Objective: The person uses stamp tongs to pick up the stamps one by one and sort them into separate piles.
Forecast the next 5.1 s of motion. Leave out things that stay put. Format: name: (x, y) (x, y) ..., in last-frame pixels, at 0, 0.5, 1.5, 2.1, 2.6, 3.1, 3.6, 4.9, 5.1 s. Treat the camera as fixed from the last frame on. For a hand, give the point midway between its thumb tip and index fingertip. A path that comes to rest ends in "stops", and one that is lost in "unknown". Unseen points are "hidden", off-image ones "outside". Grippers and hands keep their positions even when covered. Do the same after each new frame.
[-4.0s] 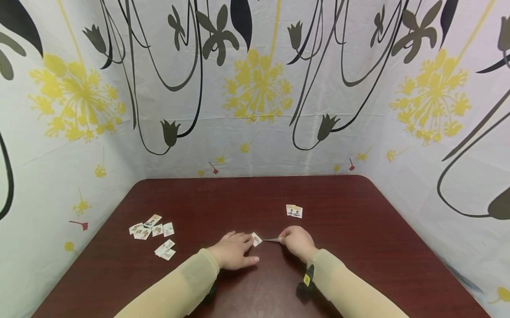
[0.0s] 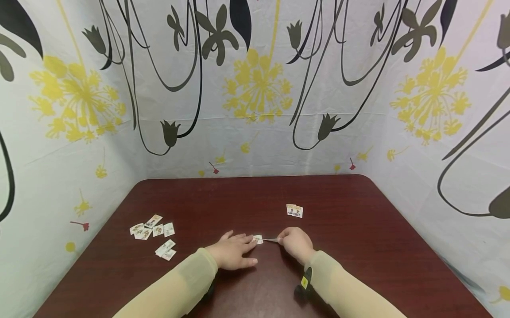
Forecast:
metal stamp tongs: (273, 240) (276, 238) (297, 236) (312, 231) (324, 230) (334, 225) (335, 222) stops
small white stamp with orange picture: (257, 239) (260, 238) (280, 233) (295, 228) (308, 225) (318, 219) (319, 216) stops
right hand: (283, 241) (287, 240) (309, 237) (323, 234) (336, 232) (345, 229) (346, 226) stops

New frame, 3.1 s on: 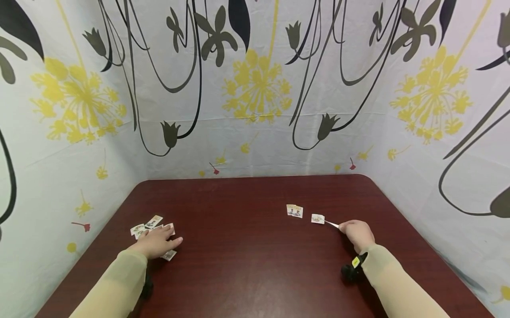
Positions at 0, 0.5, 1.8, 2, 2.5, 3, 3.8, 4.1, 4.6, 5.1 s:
metal stamp tongs: (334, 225) (335, 222) (337, 221) (337, 221) (333, 220) (311, 222) (287, 227) (281, 229) (276, 232) (273, 233)
white rectangular stamp with pale picture: (170, 228) (170, 228) (175, 228) (177, 227) (184, 228) (198, 229) (227, 231) (236, 232) (247, 234) (253, 236)
left hand: (183, 234) (184, 236) (188, 237) (190, 236) (196, 238) (209, 241) (238, 246) (247, 246) (259, 249) (265, 251)
right hand: (345, 229) (346, 226) (349, 225) (349, 224) (340, 222) (321, 225) (299, 229) (293, 231) (287, 234) (283, 235)

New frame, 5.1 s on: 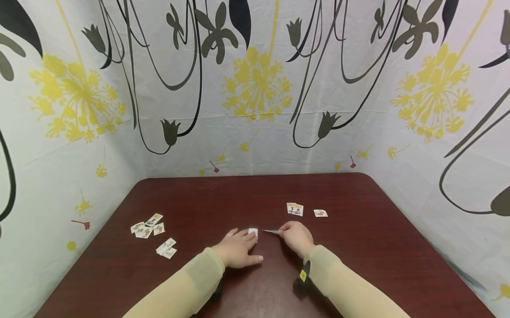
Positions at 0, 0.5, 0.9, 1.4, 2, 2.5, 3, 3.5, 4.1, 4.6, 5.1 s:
white rectangular stamp with pale picture: (253, 234) (254, 235) (254, 235) (255, 236) (256, 237) (257, 236) (259, 238) (259, 238) (259, 238) (259, 236) (261, 223)

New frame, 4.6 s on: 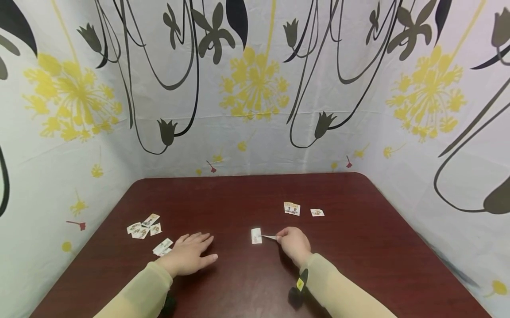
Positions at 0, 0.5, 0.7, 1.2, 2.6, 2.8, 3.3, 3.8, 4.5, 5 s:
metal stamp tongs: (271, 238) (272, 224) (272, 218) (268, 213) (270, 209) (269, 212) (270, 220) (270, 229) (271, 237) (268, 238)
white rectangular stamp with pale picture: (256, 236) (259, 222) (259, 217) (254, 212) stops
white rectangular stamp with gray picture: (163, 246) (164, 245) (165, 245) (167, 243) (179, 241) (188, 241) (214, 239) (232, 240) (247, 240) (251, 240)
white rectangular stamp with gray picture: (166, 252) (167, 253) (167, 253) (168, 254) (174, 253) (183, 251) (209, 250) (226, 249) (242, 250) (245, 250)
left hand: (220, 247) (201, 248) (194, 250) (179, 254) (187, 252) (196, 252) (220, 251) (238, 251) (253, 252) (256, 251)
right hand: (281, 238) (282, 225) (282, 219) (277, 213) (279, 209) (279, 211) (280, 220) (281, 230) (281, 238) (277, 239)

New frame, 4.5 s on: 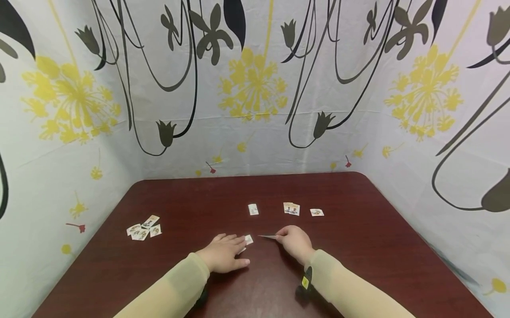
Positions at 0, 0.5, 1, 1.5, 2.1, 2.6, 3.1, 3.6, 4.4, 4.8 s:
white rectangular stamp with gray picture: (241, 250) (244, 250) (244, 250) (241, 247) (221, 241) (208, 237) (202, 235) stops
left hand: (253, 252) (256, 252) (254, 252) (247, 260) (229, 253) (216, 248) (213, 244) (251, 253) (257, 253) (261, 254)

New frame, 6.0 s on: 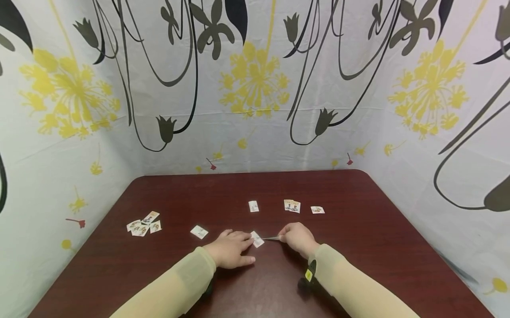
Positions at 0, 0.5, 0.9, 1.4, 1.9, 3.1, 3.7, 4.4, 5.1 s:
metal stamp tongs: (273, 238) (272, 241) (272, 243) (272, 242) (270, 240) (271, 233) (272, 228) (273, 214) (272, 210)
white rectangular stamp with gray picture: (257, 239) (256, 240) (256, 240) (256, 240) (254, 240) (255, 233) (257, 225) (259, 210) (259, 207)
left hand: (259, 250) (260, 252) (260, 253) (260, 255) (258, 256) (250, 251) (235, 246) (207, 239) (188, 238)
right hand: (284, 239) (284, 242) (283, 243) (282, 243) (281, 242) (282, 235) (283, 229) (283, 216) (281, 212)

